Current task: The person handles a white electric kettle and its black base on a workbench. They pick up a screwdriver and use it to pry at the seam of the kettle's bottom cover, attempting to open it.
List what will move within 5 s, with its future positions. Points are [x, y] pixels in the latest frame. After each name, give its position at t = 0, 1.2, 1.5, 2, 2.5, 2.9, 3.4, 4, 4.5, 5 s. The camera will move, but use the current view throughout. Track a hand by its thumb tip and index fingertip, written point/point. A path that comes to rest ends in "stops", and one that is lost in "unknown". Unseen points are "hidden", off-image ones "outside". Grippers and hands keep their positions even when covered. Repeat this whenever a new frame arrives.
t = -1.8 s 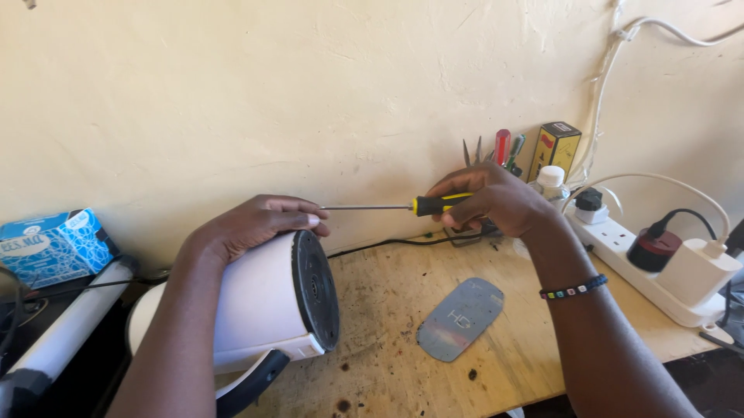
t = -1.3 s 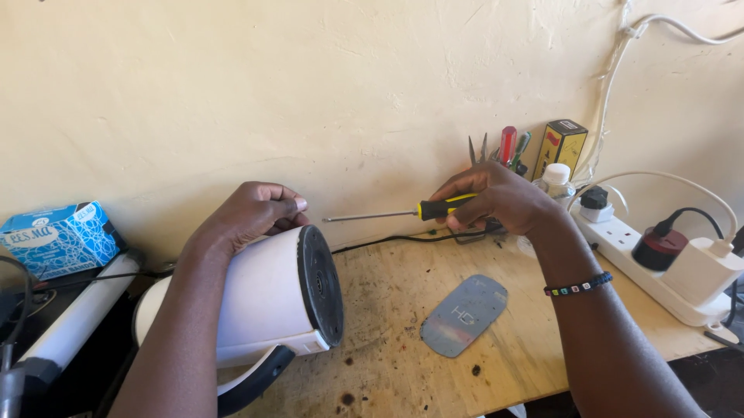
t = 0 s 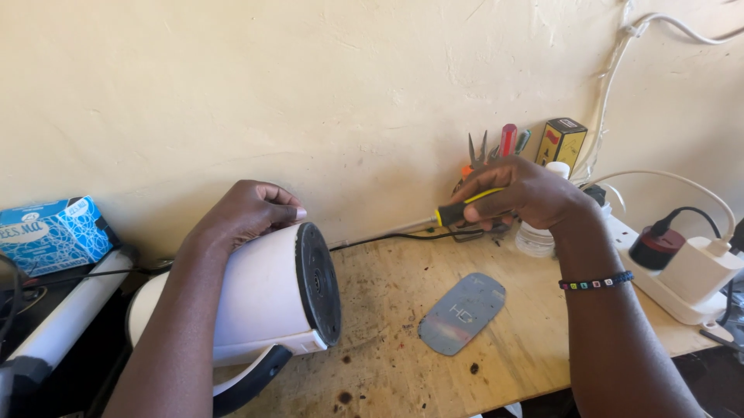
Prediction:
yellow and black screwdriver: [439, 216] [410, 229] [411, 231] [411, 234] [408, 228] [405, 228] [400, 214] [402, 211] [403, 225] [402, 213]
left hand: [296, 215]/[298, 209] [294, 218]/[302, 212] [296, 219]/[305, 214] [301, 219]/[308, 216] [309, 215]/[309, 218] [309, 215]/[312, 219] [313, 215]/[316, 217] stops
right hand: [470, 219]/[455, 203] [441, 234]/[428, 216] [438, 242]/[422, 219] [440, 244]/[417, 220] [434, 238]/[413, 213] [430, 234]/[414, 217] [424, 168]/[428, 182] [452, 182]/[437, 174] [453, 176]/[435, 211] [451, 199]/[457, 201]

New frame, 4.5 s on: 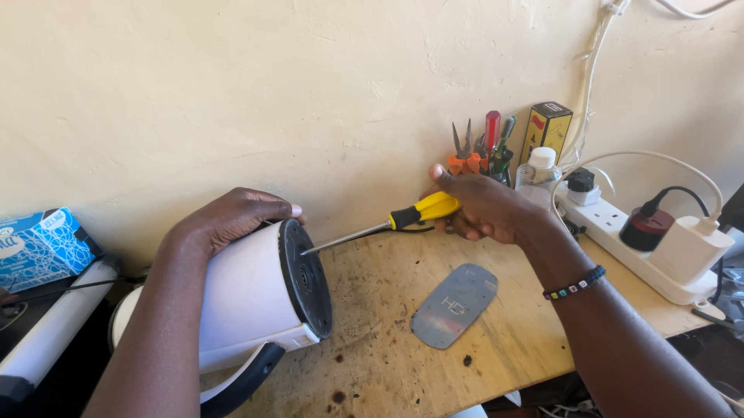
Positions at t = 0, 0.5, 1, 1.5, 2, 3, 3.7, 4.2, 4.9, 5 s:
yellow and black screwdriver: [392, 221] [389, 208] [389, 207] [393, 220] [392, 218] [394, 213] [392, 206] [392, 205] [396, 217] [391, 207]
right hand: [439, 168]/[424, 204] [438, 191]/[444, 193] [436, 174]/[419, 175] [436, 175]/[424, 194] [433, 166]/[422, 193] [440, 167]/[426, 185] [443, 186]/[439, 179] [444, 199]/[440, 184] [441, 174]/[434, 183] [445, 188]/[440, 185]

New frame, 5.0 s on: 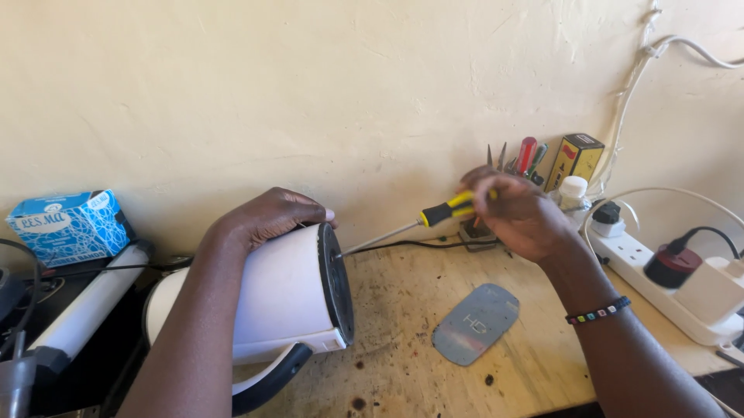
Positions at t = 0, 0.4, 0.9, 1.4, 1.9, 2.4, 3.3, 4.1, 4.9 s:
yellow and black screwdriver: [424, 218] [423, 220] [425, 222] [424, 231] [421, 262] [439, 296] [439, 296] [439, 261] [436, 264]
right hand: [478, 205]/[473, 202] [465, 197]/[456, 197] [469, 208]/[464, 196] [453, 200]/[446, 205] [446, 241]/[442, 228] [365, 259]/[368, 265] [424, 300]/[418, 276] [465, 269]/[440, 248] [460, 274]/[434, 250]

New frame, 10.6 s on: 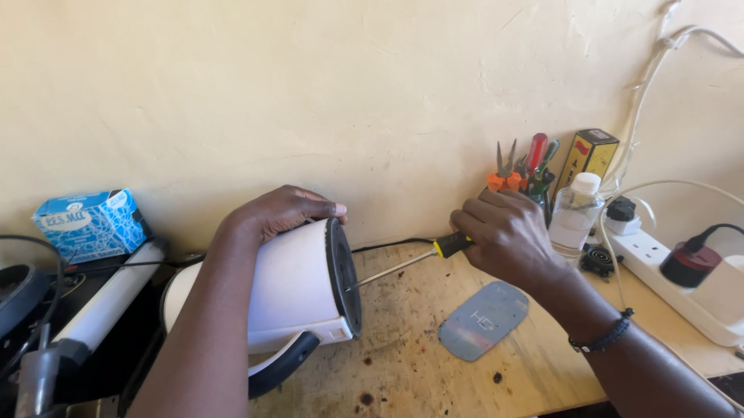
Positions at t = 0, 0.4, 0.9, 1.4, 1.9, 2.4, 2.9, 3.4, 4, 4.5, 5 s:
yellow and black screwdriver: [438, 248] [442, 260] [444, 266] [433, 246] [434, 244] [438, 250] [438, 249] [440, 254] [439, 248] [439, 254] [442, 253]
right hand: [469, 233]/[465, 230] [467, 266]/[453, 242] [487, 262]/[458, 253] [461, 248]/[458, 215] [492, 225]/[480, 219] [479, 202]/[463, 208] [484, 202]/[466, 211] [488, 201]/[466, 213] [483, 197]/[470, 202] [478, 212]/[463, 218] [487, 212]/[473, 208]

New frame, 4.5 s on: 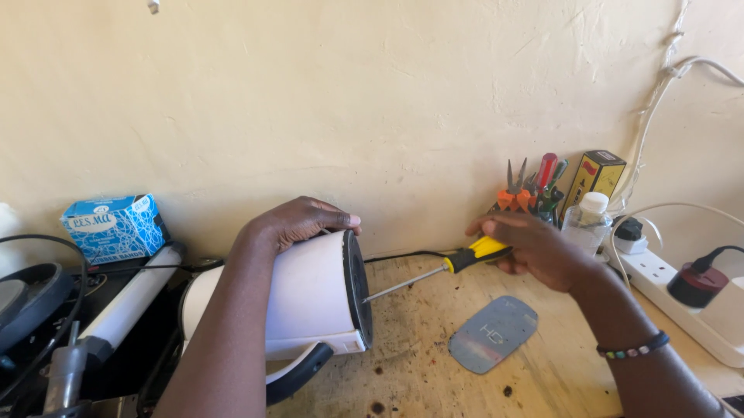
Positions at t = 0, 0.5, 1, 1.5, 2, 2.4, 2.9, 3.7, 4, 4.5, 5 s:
yellow and black screwdriver: [449, 265] [452, 264] [449, 264] [448, 266] [448, 262] [449, 264] [448, 259] [449, 308] stops
right hand: [487, 225]/[472, 230] [496, 225]/[482, 221] [496, 219]/[479, 231] [487, 222]/[474, 238] [489, 215]/[475, 235] [486, 217]/[474, 239] [478, 235]/[471, 231] [404, 280]/[400, 274] [365, 298]/[360, 305] [387, 292]/[383, 281] [474, 313]/[452, 292]

